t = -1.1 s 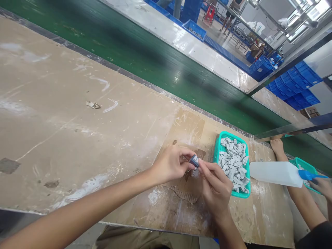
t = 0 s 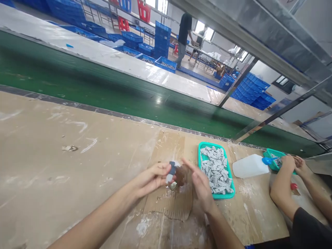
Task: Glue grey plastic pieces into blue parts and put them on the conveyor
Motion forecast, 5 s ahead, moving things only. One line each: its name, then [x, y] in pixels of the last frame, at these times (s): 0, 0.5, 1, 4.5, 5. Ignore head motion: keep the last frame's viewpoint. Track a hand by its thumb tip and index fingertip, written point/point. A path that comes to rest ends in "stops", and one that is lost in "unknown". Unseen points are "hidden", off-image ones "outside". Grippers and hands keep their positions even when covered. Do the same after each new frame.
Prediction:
blue plastic part: [172, 169] [150, 140] [155, 123] [24, 106] [24, 106]
small grey plastic piece: [177, 164] [153, 137] [158, 128] [70, 95] [70, 95]
left hand: [175, 172]/[173, 171] [147, 145]/[149, 141] [150, 126]/[151, 124] unknown
right hand: [195, 172]/[187, 159] [202, 161]/[199, 158] [205, 161]/[201, 151] [214, 152]/[209, 145] [180, 184]/[176, 178]

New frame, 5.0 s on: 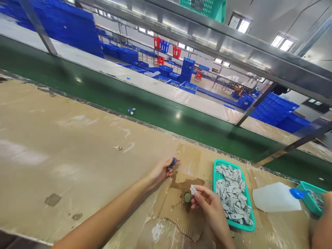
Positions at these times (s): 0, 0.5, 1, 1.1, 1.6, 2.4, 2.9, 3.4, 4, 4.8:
blue plastic part: [173, 163] [176, 161] [177, 163] [177, 163] [182, 172] [188, 194] [190, 193] [189, 192] [187, 187] [183, 177]
small grey plastic piece: [193, 190] [190, 194] [189, 195] [189, 195] [189, 192] [190, 190] [193, 190] [190, 187] [193, 189] [188, 173]
left hand: [175, 157]/[178, 160] [177, 162]/[178, 161] [178, 164]/[179, 163] [179, 164]/[179, 163] [184, 179]/[184, 173] [188, 198]/[194, 193] [191, 198]/[194, 196] [187, 196]/[193, 196] [185, 185]/[190, 184] [187, 175]/[187, 171]
right hand: [195, 193]/[191, 188] [193, 198]/[190, 194] [194, 199]/[189, 194] [193, 199]/[189, 195] [193, 198]/[190, 192] [195, 200]/[191, 191] [198, 200]/[192, 189] [199, 204]/[190, 189] [194, 199]/[195, 184] [204, 190]/[203, 176]

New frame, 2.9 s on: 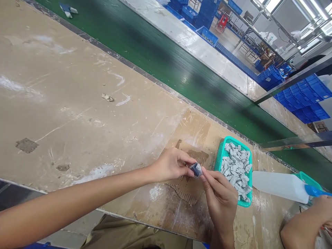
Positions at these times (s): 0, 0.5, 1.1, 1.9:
blue plastic part: [195, 169] [193, 167] [194, 165] [190, 151]
small grey plastic piece: [199, 168] [196, 164] [201, 168] [197, 148]
left hand: [195, 175]/[200, 173] [191, 171]/[198, 173] [191, 160]/[197, 161] [195, 151]/[195, 145]
right hand: [204, 179]/[200, 168] [203, 181]/[198, 168] [200, 178]/[207, 167] [212, 169]/[214, 156]

